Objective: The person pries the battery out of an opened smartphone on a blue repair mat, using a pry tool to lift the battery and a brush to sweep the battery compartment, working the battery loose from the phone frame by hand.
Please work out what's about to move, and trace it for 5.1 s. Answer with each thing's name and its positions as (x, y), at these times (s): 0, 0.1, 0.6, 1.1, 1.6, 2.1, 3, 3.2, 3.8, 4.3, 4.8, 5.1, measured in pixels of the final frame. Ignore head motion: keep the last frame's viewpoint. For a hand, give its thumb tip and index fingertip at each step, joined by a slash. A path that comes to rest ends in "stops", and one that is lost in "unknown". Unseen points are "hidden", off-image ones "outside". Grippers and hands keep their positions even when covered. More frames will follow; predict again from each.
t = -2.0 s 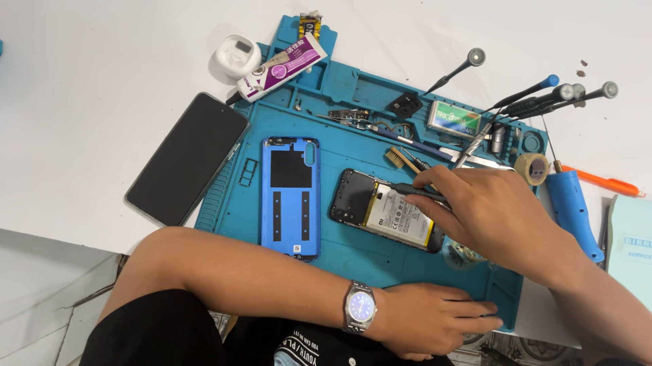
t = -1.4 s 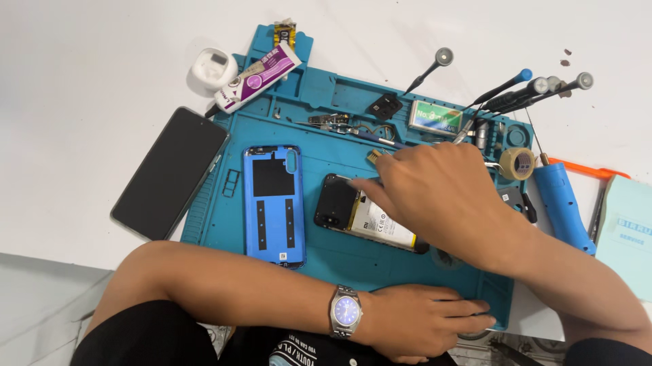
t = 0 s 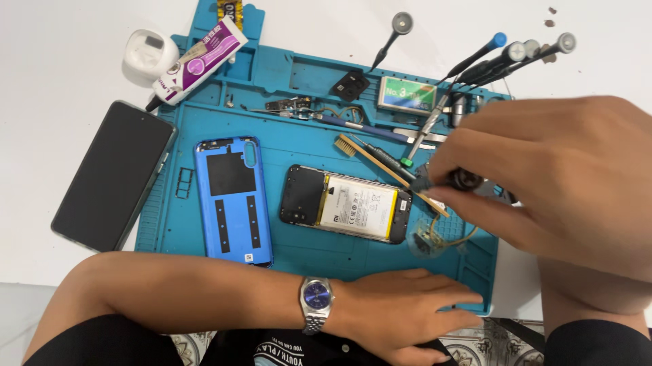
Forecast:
black precision screwdriver: (446, 181) (470, 190) (481, 231) (483, 219) (464, 210) (313, 207) (301, 218) (297, 222) (314, 224) (327, 226) (319, 229) (319, 228)
left hand: (436, 363)/(475, 319) (447, 358)/(483, 304) (459, 339)/(470, 253) (454, 331)/(461, 239) (447, 354)/(483, 300) (396, 350)/(406, 332) stops
right hand: (443, 195)/(445, 176) (469, 206)/(468, 189) (464, 217)/(481, 195) (480, 223)/(481, 204) (455, 217)/(461, 199) (315, 229)/(318, 202) (310, 234)/(312, 212) (311, 237)/(313, 216) (304, 240)/(313, 218) (347, 244)/(325, 224) (331, 243)/(310, 183) (343, 237)/(311, 180)

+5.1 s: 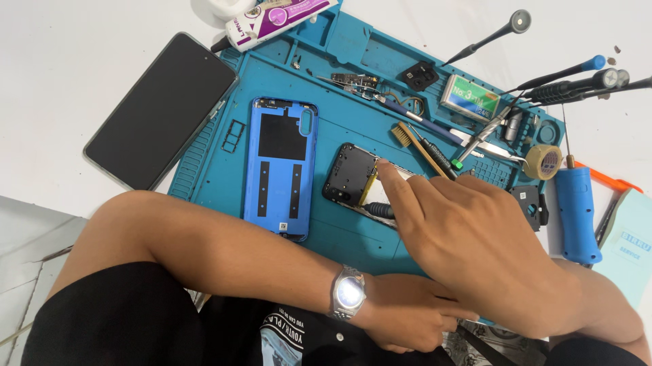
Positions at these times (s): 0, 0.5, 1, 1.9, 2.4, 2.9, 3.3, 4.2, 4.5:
black precision screwdriver: (385, 211) (414, 224) (387, 211) (403, 211) (386, 212) (384, 213) (381, 212) (374, 209) (381, 210)
right hand: (406, 225)/(389, 163) (453, 264)/(442, 230) (432, 254)/(414, 217) (437, 248)/(429, 216) (424, 246)/(408, 215) (429, 254)/(410, 217) (376, 237)/(385, 210) (380, 230)/(396, 206) (403, 218)/(390, 168)

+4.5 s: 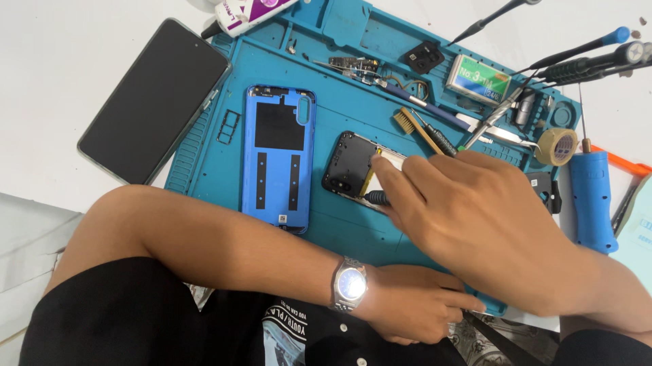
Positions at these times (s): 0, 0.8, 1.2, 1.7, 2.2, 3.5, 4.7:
black precision screwdriver: (380, 198) (467, 235) (558, 275) (557, 260) (555, 258) (360, 182) (356, 181)
left hand: (409, 338)/(419, 320) (431, 354)/(457, 337) (504, 311)/(530, 267) (501, 311)/(529, 251) (500, 307)/(518, 245) (410, 337)/(411, 325) (412, 343)/(415, 328)
right hand: (403, 207)/(389, 154) (504, 273)/(491, 237) (569, 293)/(576, 274) (567, 282)/(575, 269) (559, 275)/(567, 256) (372, 199)/(372, 182) (383, 209)/(364, 181)

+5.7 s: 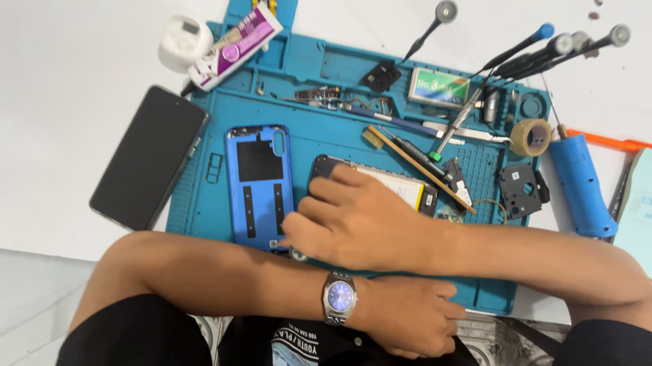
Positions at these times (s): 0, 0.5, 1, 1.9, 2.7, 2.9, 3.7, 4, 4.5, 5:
black precision screwdriver: (301, 250) (307, 216) (298, 223) (282, 235) (282, 233) (279, 227) (289, 225) (295, 217) (299, 212) (288, 236)
left hand: (421, 354)/(426, 338) (423, 348)/(423, 338) (417, 350)/(419, 340) outside/(404, 354) outside/(410, 351) stops
right hand: (300, 242)/(299, 226) (306, 228)/(264, 207) (293, 234)/(252, 216) (258, 241)/(245, 234) (272, 249)/(254, 244) (267, 253)/(256, 240) (265, 264)/(250, 246) (271, 246)/(266, 238) (272, 235)/(284, 218) (265, 264)/(263, 248)

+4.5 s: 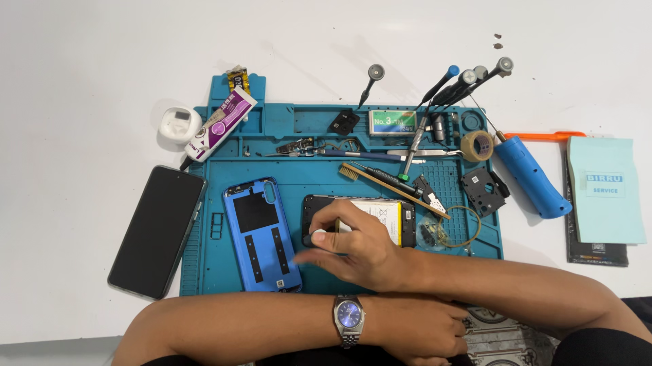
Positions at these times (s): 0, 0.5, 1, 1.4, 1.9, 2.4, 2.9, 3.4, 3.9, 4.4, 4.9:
black precision screwdriver: (321, 232) (316, 253) (315, 228) (312, 238) (307, 223) (309, 235) (310, 211) (363, 186) (437, 197) hidden hidden
left hand: outside/(445, 350) outside/(446, 350) outside/(446, 349) outside/(448, 349) outside/(445, 350) outside/(445, 348) (444, 365)/(440, 348) (458, 364)/(463, 350) (477, 300)/(479, 240) (481, 302)/(488, 237) (472, 305)/(472, 243)
right hand: (300, 259)/(313, 235) (300, 285)/(301, 261) (300, 267)/(303, 241) (309, 270)/(304, 249) (324, 240)/(306, 215) (328, 252)/(310, 226) (317, 225)/(314, 194) (357, 201)/(358, 152) (453, 227)/(431, 181) (466, 221)/(456, 180) (458, 212)/(420, 163)

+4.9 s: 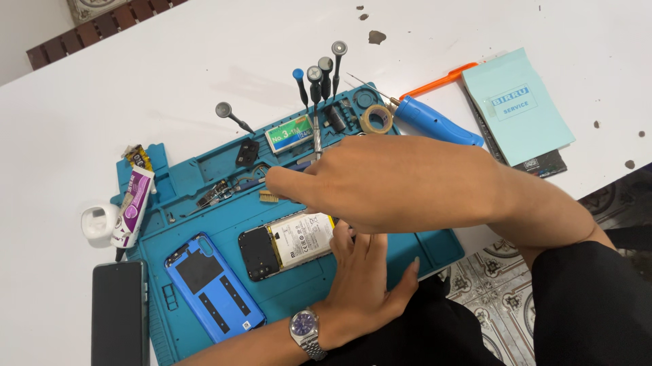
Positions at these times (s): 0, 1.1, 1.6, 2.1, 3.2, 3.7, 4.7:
black precision screwdriver: hidden (262, 278) (239, 258) (236, 261) (221, 260) hidden hidden
left hand: (413, 271)/(386, 216) (409, 336)/(402, 320) (411, 333)/(400, 321) (412, 333)/(401, 321) (412, 334)/(408, 321) stops
right hand: (329, 206)/(277, 178) (275, 292)/(262, 268) (252, 270)/(240, 248) (246, 271)/(230, 255) (240, 276)/(206, 264) (245, 281)/(219, 272) (260, 272)/(232, 243)

